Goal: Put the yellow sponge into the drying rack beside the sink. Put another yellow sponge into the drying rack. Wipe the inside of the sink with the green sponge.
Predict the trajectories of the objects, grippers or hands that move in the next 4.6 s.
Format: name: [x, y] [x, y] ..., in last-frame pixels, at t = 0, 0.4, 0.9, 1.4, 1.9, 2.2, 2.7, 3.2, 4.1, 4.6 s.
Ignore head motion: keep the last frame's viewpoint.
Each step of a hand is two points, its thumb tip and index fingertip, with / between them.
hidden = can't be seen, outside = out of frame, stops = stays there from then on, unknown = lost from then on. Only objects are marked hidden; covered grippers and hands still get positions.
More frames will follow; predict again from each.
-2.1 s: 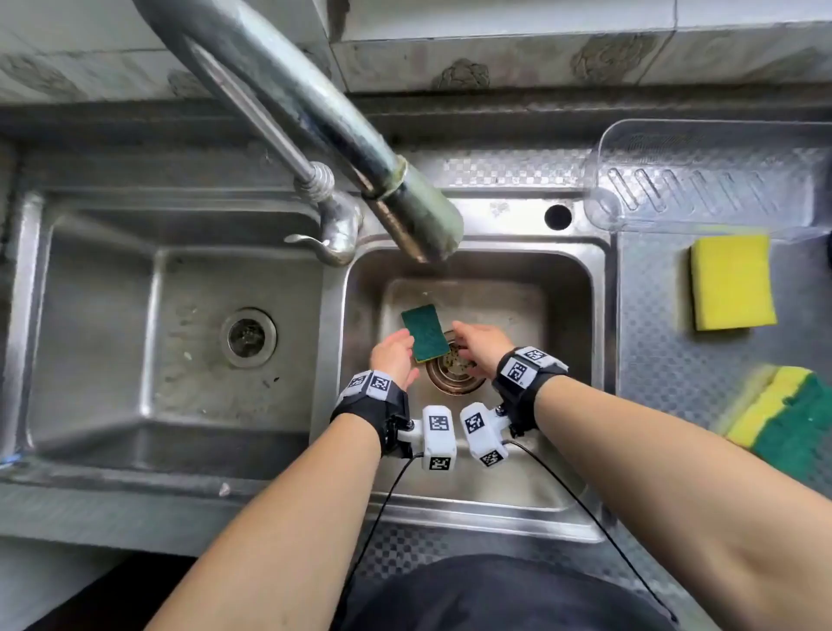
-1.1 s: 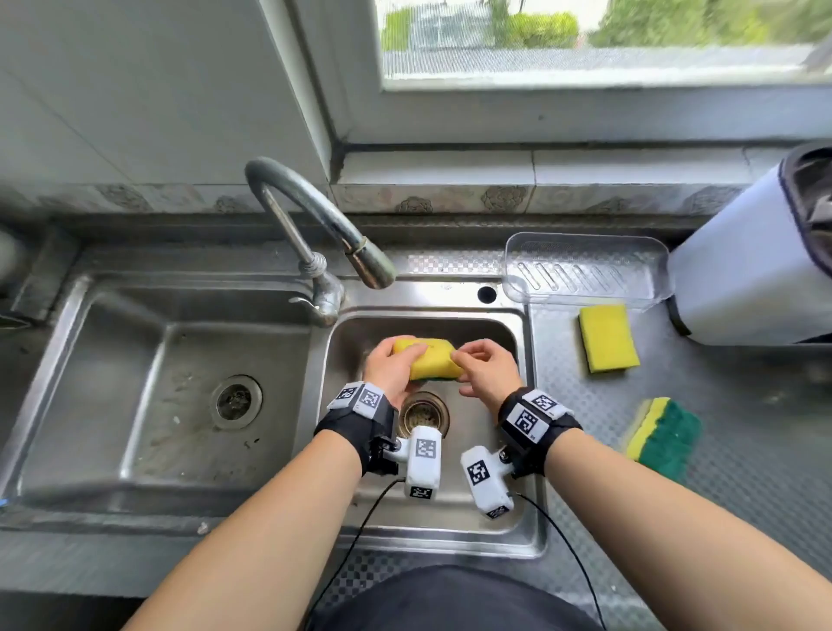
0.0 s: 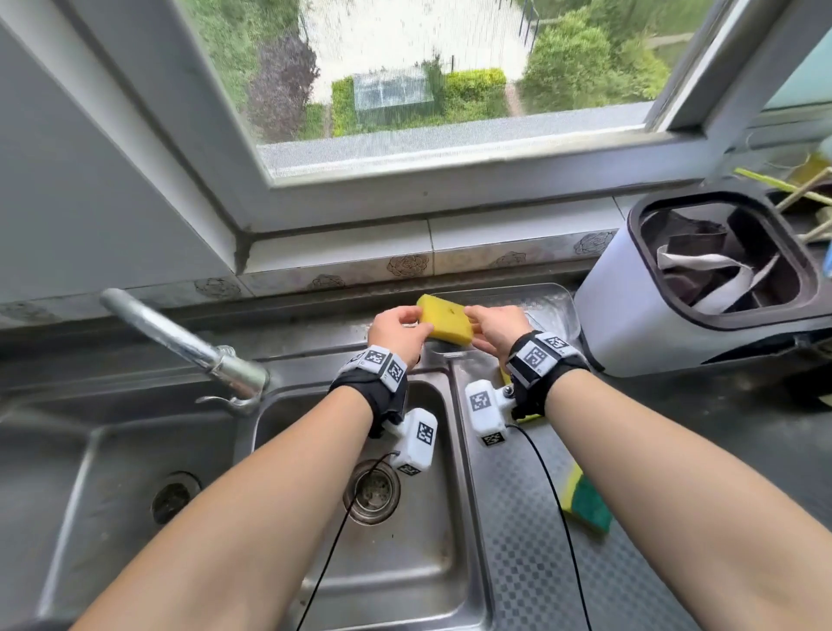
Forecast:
yellow sponge with green scouring pad: [512, 388] [512, 388] [512, 388] [527, 387] [520, 356] [477, 311] stops
green and yellow wavy sponge: [588, 498] [588, 498] [588, 498] [588, 498] [588, 498] [588, 498] [588, 498] [588, 498] [585, 488] [462, 459]
left hand: [434, 324]/[425, 312] [427, 321]/[419, 312] [446, 380]/[450, 387] [515, 404]/[503, 377] [504, 348]/[500, 356] [468, 320]/[445, 310] [460, 319]/[447, 309] [456, 326]/[450, 318] [572, 487]/[566, 473] [452, 458]/[463, 456]
right hand: [460, 309]/[460, 325] [461, 300]/[467, 316] [538, 357]/[533, 361] [549, 385]/[546, 391] [545, 350]/[541, 341] [516, 308]/[517, 303] [498, 305]/[495, 318] [516, 302]/[521, 313] [609, 479]/[609, 476] [454, 488]/[459, 447]

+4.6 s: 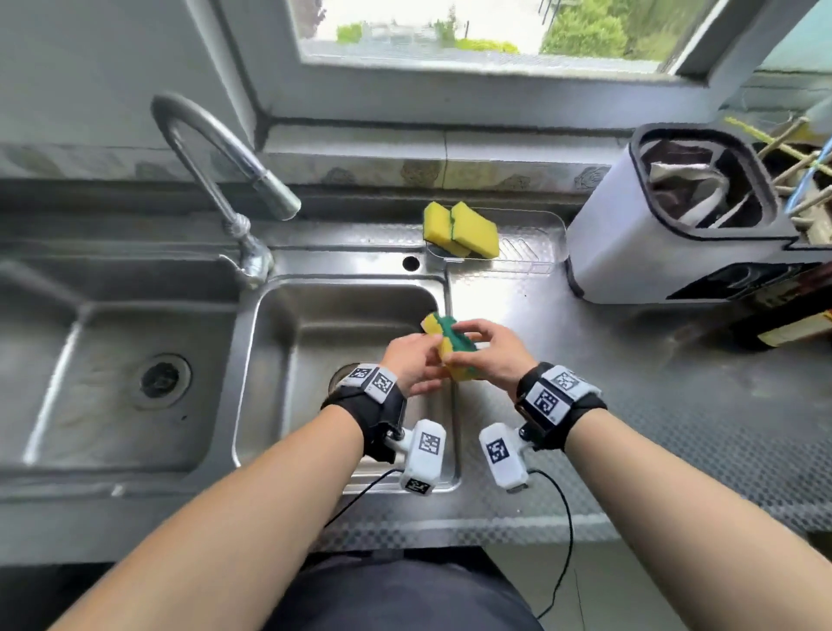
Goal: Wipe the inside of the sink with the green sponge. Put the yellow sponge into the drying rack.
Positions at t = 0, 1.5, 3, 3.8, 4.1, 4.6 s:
green and yellow wavy sponge: [450, 345] [366, 459] [297, 355] [313, 450] [367, 374] [454, 301]
left hand: [444, 335]/[452, 339] [231, 375]/[242, 376] [194, 370]/[208, 370] [228, 342]/[237, 344] [318, 341]/[330, 346] [441, 292]/[416, 279]
right hand: [443, 359]/[450, 331] [331, 458]/[341, 453] [285, 352]/[283, 353] [281, 433]/[273, 444] [365, 342]/[361, 357] [473, 294]/[469, 297]

